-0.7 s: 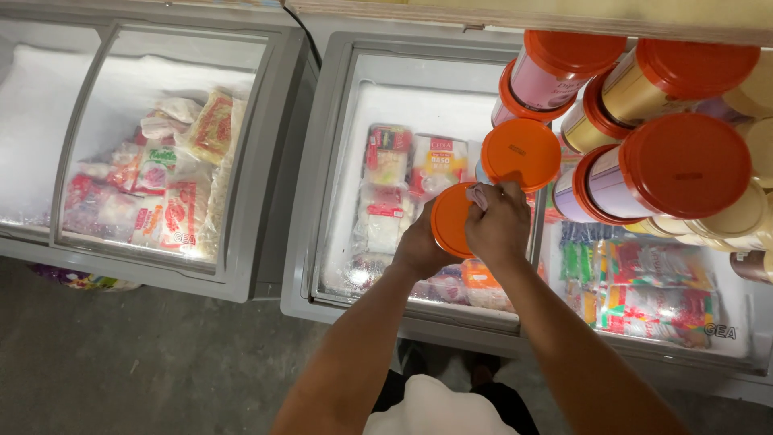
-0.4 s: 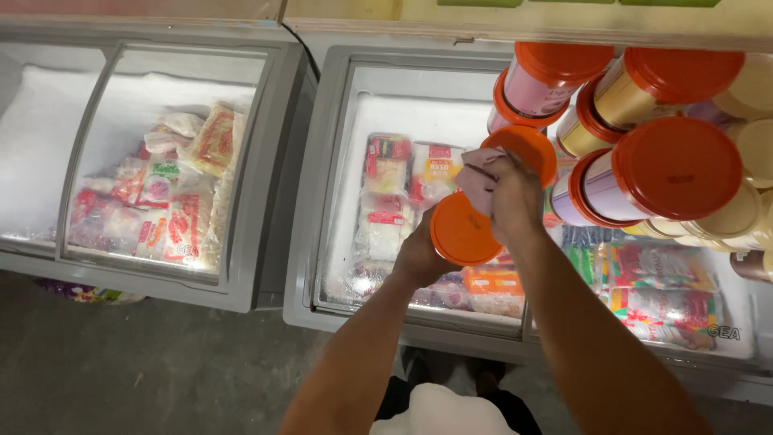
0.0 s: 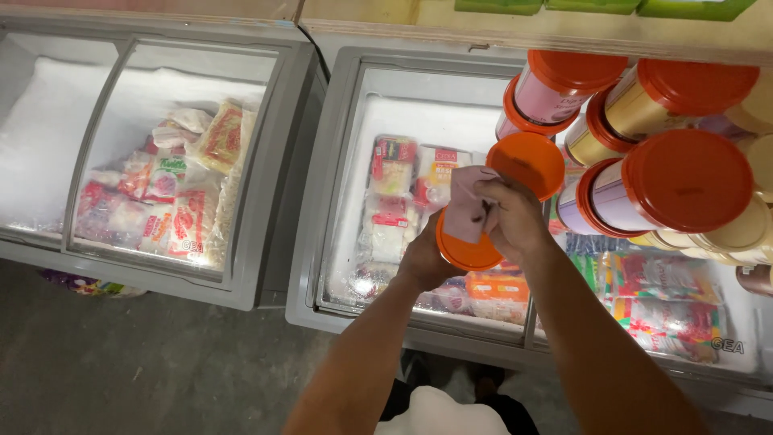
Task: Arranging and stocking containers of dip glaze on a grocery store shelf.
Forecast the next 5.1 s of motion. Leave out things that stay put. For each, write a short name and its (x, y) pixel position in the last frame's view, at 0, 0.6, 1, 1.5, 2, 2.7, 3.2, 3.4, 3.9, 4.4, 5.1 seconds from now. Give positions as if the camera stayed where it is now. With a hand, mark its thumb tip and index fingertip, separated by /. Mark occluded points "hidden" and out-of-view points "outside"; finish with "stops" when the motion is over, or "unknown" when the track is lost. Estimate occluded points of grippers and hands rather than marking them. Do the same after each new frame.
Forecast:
light blue glaze tub with orange lid: (465, 242) (456, 230) (459, 222) (444, 183) (441, 188) (448, 185) (449, 188) (448, 194) (442, 191) (425, 187) (460, 193)
pink wiping cloth: (469, 203) (485, 192) (504, 195) (495, 193) (510, 194) (507, 236) (476, 253) (497, 274) (476, 275) (493, 224) hidden
left hand: (473, 266)/(450, 209) (483, 262)/(456, 207) (464, 252)/(445, 188) (451, 213)/(444, 170) (438, 216)/(447, 177) (445, 210)/(446, 179) (440, 211)/(459, 186) (427, 209)/(457, 187) (446, 217)/(424, 171) (453, 200)/(404, 168) (456, 198)/(449, 168)
right hand: (484, 185)/(475, 172) (480, 205)/(465, 186) (507, 185)/(511, 160) (491, 201)/(496, 187) (503, 205)/(509, 181) (510, 233)/(523, 225) (477, 244)/(470, 229) (491, 241)/(479, 246) (481, 259)/(490, 252) (488, 221)/(482, 221) (512, 178)/(490, 175)

